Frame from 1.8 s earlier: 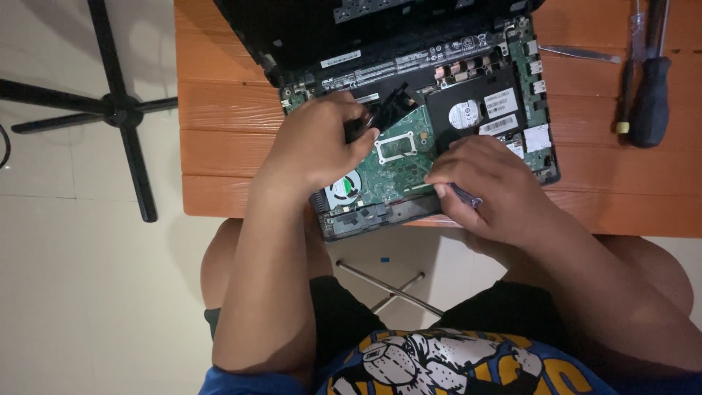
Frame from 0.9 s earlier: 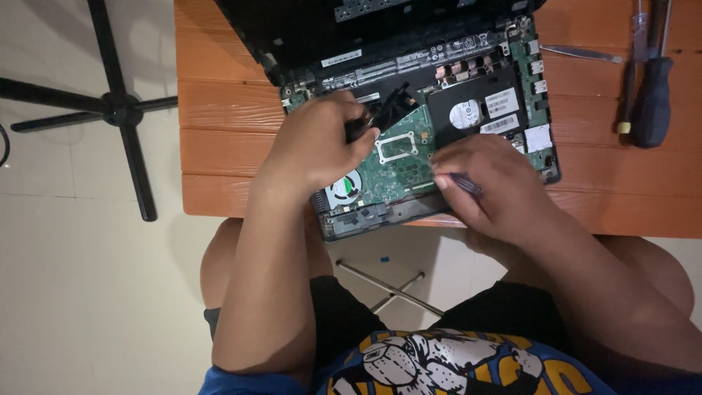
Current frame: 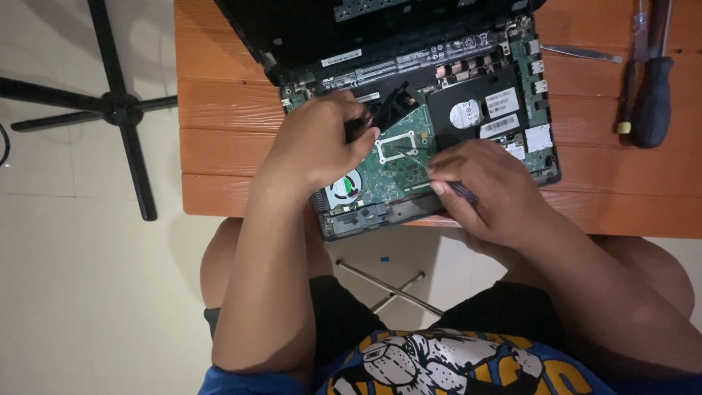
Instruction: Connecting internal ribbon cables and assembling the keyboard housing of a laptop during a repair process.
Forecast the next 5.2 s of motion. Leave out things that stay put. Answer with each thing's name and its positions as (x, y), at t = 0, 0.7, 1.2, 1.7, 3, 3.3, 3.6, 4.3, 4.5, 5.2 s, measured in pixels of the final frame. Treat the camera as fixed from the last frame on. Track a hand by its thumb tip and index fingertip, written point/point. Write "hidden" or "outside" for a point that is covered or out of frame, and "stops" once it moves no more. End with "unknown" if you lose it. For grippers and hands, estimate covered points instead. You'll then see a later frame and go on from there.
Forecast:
small purple-handled screwdriver: (439, 174) (426, 176) (430, 178) (433, 184) (445, 182) (456, 173) (467, 168) (468, 167) (462, 164) (450, 165)
right hand: (436, 186)/(429, 178) (423, 188)/(417, 181) (428, 188)/(421, 183) (430, 193)/(422, 188) (439, 187)/(429, 182) (451, 178)/(442, 174) (459, 171)/(451, 171) (459, 167)/(454, 171) (458, 164)/(450, 165) (447, 167)/(436, 164)

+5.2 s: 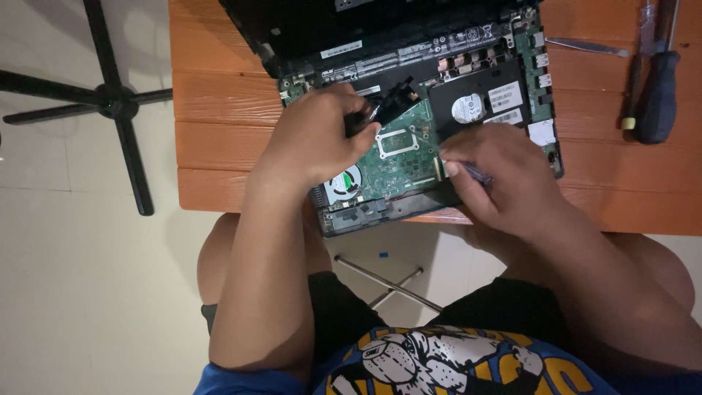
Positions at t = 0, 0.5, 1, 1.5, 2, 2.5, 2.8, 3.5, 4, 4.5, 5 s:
small purple-handled screwdriver: (453, 160) (460, 159) (496, 103) (487, 151) (462, 171) (438, 178) (436, 180) (458, 153) (457, 152) (454, 153) (448, 164)
left hand: (368, 130)/(367, 119) (374, 131)/(367, 117) (381, 139)/(373, 119) (381, 130)/(371, 114) (374, 134)/(368, 120) (374, 133)/(371, 119) (373, 133)/(368, 120) stops
right hand: (450, 162)/(438, 159) (459, 164)/(449, 154) (491, 125)/(476, 109) (517, 165)/(485, 156) (464, 173)/(444, 172) (441, 184)/(422, 169) (434, 189)/(417, 173) (454, 161)/(445, 149) (451, 156)/(440, 148) (450, 159)/(439, 151) (443, 167)/(431, 160)

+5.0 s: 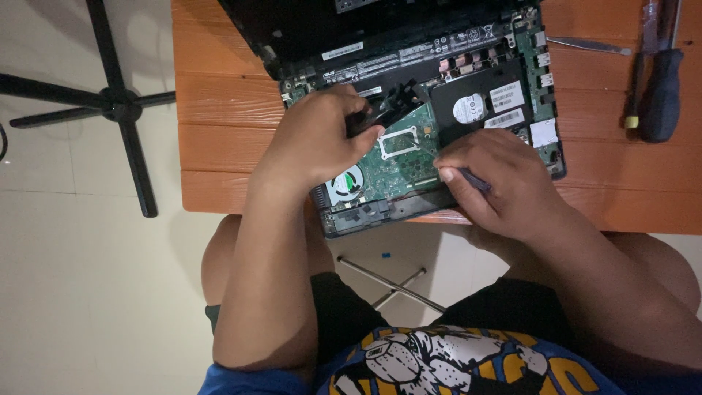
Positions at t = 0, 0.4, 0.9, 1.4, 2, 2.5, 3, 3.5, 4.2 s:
small purple-handled screwdriver: (450, 165) (451, 166) (451, 174) (453, 182) (439, 197) (436, 196) (441, 196) (423, 201) (424, 198)
right hand: (444, 168)/(433, 161) (446, 170)/(434, 166) (445, 177)/(435, 176) (443, 188)/(437, 187) (433, 201)/(422, 203) (429, 202)/(418, 199) (432, 200)/(422, 199) (420, 208)/(409, 200) (418, 206)/(409, 196)

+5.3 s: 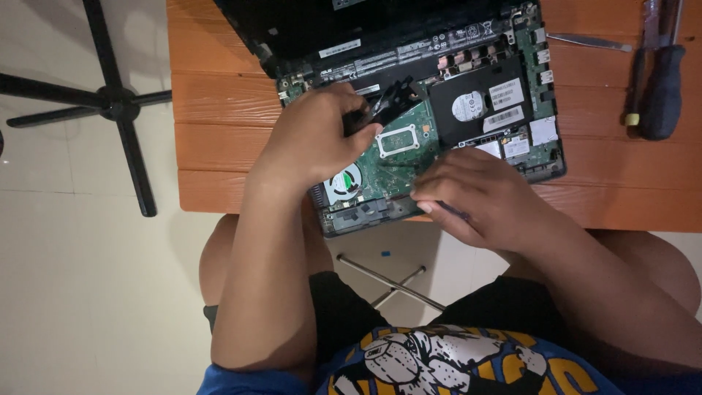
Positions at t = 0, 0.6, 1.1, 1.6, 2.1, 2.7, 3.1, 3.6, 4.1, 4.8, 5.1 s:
small purple-handled screwdriver: (433, 200) (439, 201) (440, 198) (441, 197) (441, 197) (441, 199) (444, 195) (443, 193) (443, 195) (434, 183) (433, 182)
right hand: (420, 207)/(414, 201) (427, 209)/(424, 212) (430, 204)/(427, 207) (429, 201)/(427, 205) (429, 202)/(428, 206) (430, 204)/(427, 206) (433, 199)/(430, 202) (432, 196)/(429, 199) (432, 200)/(431, 203) (428, 189)/(422, 186) (426, 188)/(418, 184)

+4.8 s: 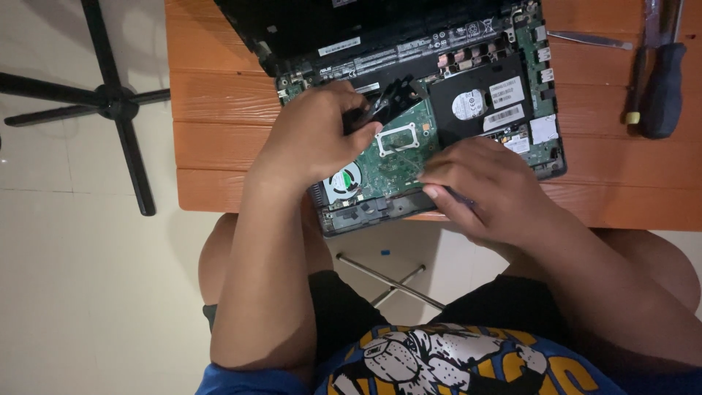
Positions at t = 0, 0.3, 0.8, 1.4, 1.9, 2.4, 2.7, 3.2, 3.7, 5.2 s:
small purple-handled screwdriver: (434, 182) (433, 181) (428, 180) (427, 182) (424, 184) (423, 185) (421, 188) (414, 195) (418, 201) (429, 202)
right hand: (428, 188)/(422, 185) (426, 187)/(418, 183) (424, 188)/(416, 182) (422, 192)/(411, 182) (420, 194)/(409, 185) (418, 196)/(408, 186) (417, 198)/(406, 187) (412, 205)/(400, 193) (412, 210)/(404, 201) (421, 212)/(413, 207)

